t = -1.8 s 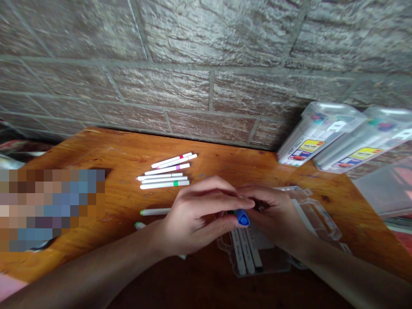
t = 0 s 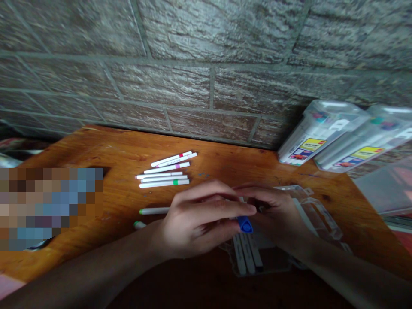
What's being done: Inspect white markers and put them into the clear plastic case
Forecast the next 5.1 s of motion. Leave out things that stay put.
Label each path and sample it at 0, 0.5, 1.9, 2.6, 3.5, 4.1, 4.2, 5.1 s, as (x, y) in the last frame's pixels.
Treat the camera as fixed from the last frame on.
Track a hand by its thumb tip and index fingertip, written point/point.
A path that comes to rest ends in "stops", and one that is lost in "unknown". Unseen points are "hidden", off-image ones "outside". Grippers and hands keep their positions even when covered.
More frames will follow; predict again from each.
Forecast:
white marker with blue cap: (245, 223) (244, 222) (233, 218) (235, 228) (266, 190) (276, 223) (275, 224) (255, 222)
left hand: (243, 225)/(257, 213) (243, 224)/(256, 211) (238, 205)/(237, 199) (237, 206)/(238, 201) (236, 189)/(239, 184) (263, 232)/(269, 216) (282, 287)/(275, 282) (275, 297)/(274, 281)
right hand: (237, 203)/(229, 196) (235, 203)/(229, 197) (230, 225)/(216, 218) (233, 230)/(222, 222) (284, 192)/(295, 195) (266, 211)/(257, 176) (263, 209)/(256, 177) (250, 210)/(243, 198)

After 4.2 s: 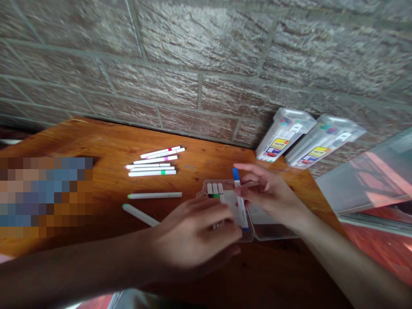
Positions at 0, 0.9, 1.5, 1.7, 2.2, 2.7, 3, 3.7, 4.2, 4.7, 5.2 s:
white marker with blue cap: (241, 201) (230, 204) (230, 206) (230, 206) (230, 207) (227, 205) (208, 207) stops
white marker with lime-green end: (155, 196) (155, 196) (155, 196) (155, 196) (155, 196) (155, 196) (155, 196) (167, 187) (205, 150) (206, 167) (222, 170)
left hand: (239, 242)/(236, 240) (238, 258)/(241, 249) (236, 260)/(238, 251) (236, 261)/(237, 252) (239, 261)/(239, 255) (238, 264)/(241, 257) (231, 240)/(220, 247) (167, 186)/(168, 190) (206, 135)/(205, 146) (206, 158)/(199, 166) (202, 157)/(205, 161)
right hand: (234, 190)/(232, 168) (226, 196)/(223, 187) (228, 197)/(223, 186) (229, 197)/(223, 187) (228, 197)/(226, 188) (227, 192)/(227, 183) (243, 182)/(241, 183) (237, 188)/(233, 187) (214, 177)/(213, 180) (212, 174)/(212, 176) (230, 167)/(226, 173)

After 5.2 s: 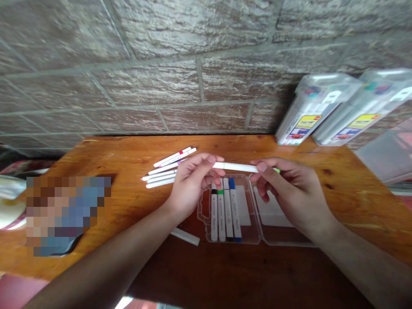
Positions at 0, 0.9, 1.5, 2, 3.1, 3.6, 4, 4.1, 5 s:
white marker with lime-green end: (245, 168) (246, 164) (244, 162) (243, 164) (255, 165) (254, 167) stops
left hand: (219, 158)/(224, 161) (219, 159)/(221, 159) (217, 156)/(222, 160) (220, 157)/(223, 161) (232, 178)/(238, 160) (229, 171)/(238, 166) (229, 172)/(238, 173) (230, 173)/(238, 174) (238, 185)/(242, 167)
right hand: (256, 164)/(251, 170) (256, 168)/(257, 162) (265, 161)/(261, 157) (266, 156)/(257, 174) (272, 151)/(270, 159) (273, 151)/(270, 161) stops

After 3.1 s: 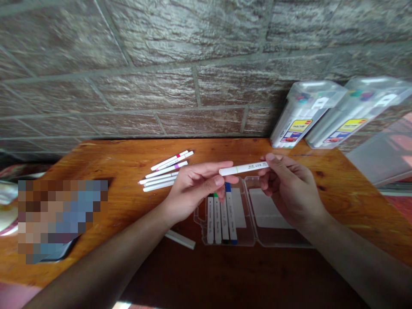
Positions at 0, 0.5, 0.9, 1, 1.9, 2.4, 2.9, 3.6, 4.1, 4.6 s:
white marker with lime-green end: (248, 167) (247, 170) (247, 174) (247, 174) (247, 172) (247, 172) (247, 174) (246, 179) (247, 177) (248, 173)
left hand: (226, 180)/(232, 163) (223, 173)/(232, 168) (223, 174)/(232, 175) (224, 176)/(232, 176) (232, 187)/(236, 170) (226, 184)/(232, 169) (224, 178)/(234, 173) (226, 182)/(232, 182) (230, 199)/(232, 179) (231, 190)/(234, 172)
right hand: (265, 154)/(263, 162) (265, 154)/(264, 163) (266, 155)/(263, 164) (266, 155)/(262, 164) (265, 155)/(263, 165) (261, 157)/(261, 168) (260, 156)/(262, 168) (260, 158)/(259, 169) (260, 157)/(260, 168) (263, 155)/(264, 168)

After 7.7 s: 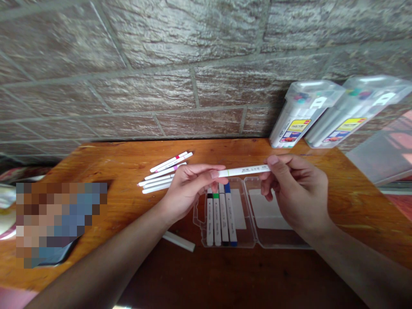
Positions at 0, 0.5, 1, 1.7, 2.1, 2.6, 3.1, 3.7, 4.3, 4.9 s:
white marker with lime-green end: (243, 171) (241, 173) (238, 174) (237, 174) stops
left hand: (222, 173)/(225, 168) (226, 178)/(225, 171) (226, 177)/(222, 174) (224, 175)/(220, 176) (226, 179)/(220, 176) (224, 176)/(218, 178) (226, 179)/(219, 177) (226, 180)/(220, 177) stops
right hand: (270, 156)/(267, 168) (265, 157)/(266, 171) (264, 161)/(262, 176) (261, 163)/(260, 176) (260, 163)/(259, 176) (260, 164)/(259, 176) (259, 164)/(259, 175) (260, 164)/(260, 177) (259, 163)/(258, 176) (258, 167)/(259, 179)

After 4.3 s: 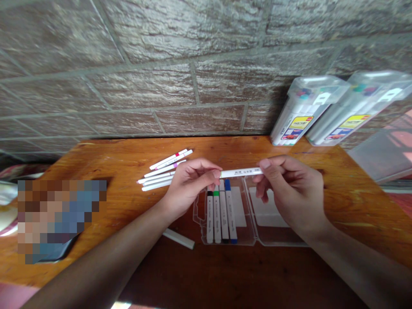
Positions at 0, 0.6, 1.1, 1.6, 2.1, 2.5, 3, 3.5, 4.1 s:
left hand: (224, 173)/(222, 174) (227, 175)/(223, 175) (228, 178)/(225, 172) (225, 176)/(224, 171) (227, 177)/(224, 173) (232, 188)/(226, 171) (225, 176)/(225, 169) (225, 173)/(223, 173) (230, 180)/(226, 170)
right hand: (260, 160)/(259, 174) (259, 164)/(260, 176) (258, 164)/(259, 175) (259, 165)/(259, 176) (257, 163)/(257, 174) (258, 160)/(258, 173) (258, 162)/(260, 175) (256, 165)/(257, 174) (248, 171)/(249, 176)

